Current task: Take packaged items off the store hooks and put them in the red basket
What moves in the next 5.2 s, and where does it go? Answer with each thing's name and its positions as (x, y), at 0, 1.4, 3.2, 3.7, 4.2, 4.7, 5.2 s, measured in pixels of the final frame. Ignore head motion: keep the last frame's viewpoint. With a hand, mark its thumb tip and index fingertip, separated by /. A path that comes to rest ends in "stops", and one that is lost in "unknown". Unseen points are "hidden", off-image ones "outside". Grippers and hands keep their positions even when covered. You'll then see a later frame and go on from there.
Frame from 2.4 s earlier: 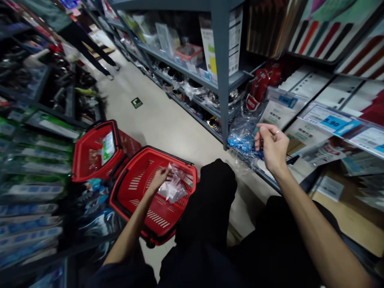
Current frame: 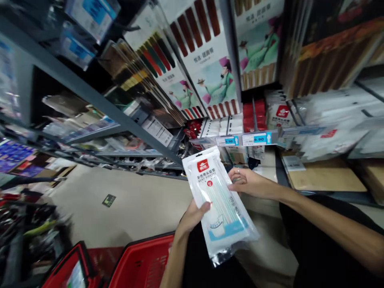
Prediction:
white pack of bendy straws: (218, 203) (209, 196) (213, 190) (209, 216) (229, 205) (290, 180) (300, 157)
left hand: (212, 206)/(214, 192) (199, 190)/(200, 180) (194, 191)/(193, 182) unknown
right hand: (230, 190)/(230, 184) (229, 212)/(214, 199) (223, 184)/(220, 180) (220, 207)/(213, 205) (225, 199)/(224, 180) (294, 165)/(291, 161) (313, 138)/(315, 132)

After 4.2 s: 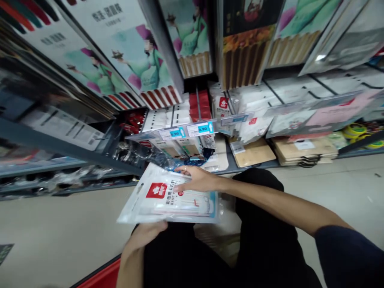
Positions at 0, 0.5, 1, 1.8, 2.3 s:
white pack of bendy straws: (174, 199) (227, 159) (233, 141) (232, 140) (230, 136)
left hand: (164, 209)/(165, 190) (222, 152)/(221, 148) (225, 129)/(223, 131) (222, 124)/(220, 122) (227, 144)/(219, 135)
right hand: (175, 193)/(175, 173) (231, 146)/(230, 144) (241, 122)/(243, 117) (242, 121)/(244, 114) (239, 134)/(238, 131)

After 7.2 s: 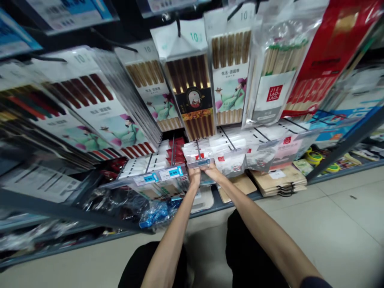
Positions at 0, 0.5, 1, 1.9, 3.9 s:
white pack of bendy straws: (201, 164) (204, 168) (206, 174) stops
right hand: (201, 166)/(202, 159) (207, 176)/(210, 163) (226, 178)/(228, 181) (206, 166)/(208, 166) (157, 116)/(162, 110)

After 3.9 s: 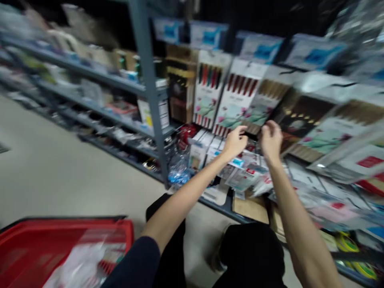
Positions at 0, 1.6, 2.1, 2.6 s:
left hand: (247, 138)/(252, 128) (254, 112)/(251, 111) unknown
right hand: (270, 124)/(270, 120) (274, 109)/(272, 117) (276, 116)/(276, 118) (269, 128)/(278, 124)

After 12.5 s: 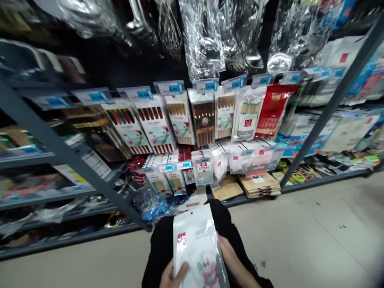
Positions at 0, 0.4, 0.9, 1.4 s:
white and grey pack of disposable gloves: (198, 252) (224, 212) (238, 182) (244, 177)
left hand: (188, 258)/(190, 245) (210, 206)/(211, 203) (233, 172)/(230, 174) (240, 172)/(239, 176)
right hand: (216, 237)/(206, 239) (240, 203)/(238, 201) (246, 169)/(247, 170) (254, 167)/(254, 168)

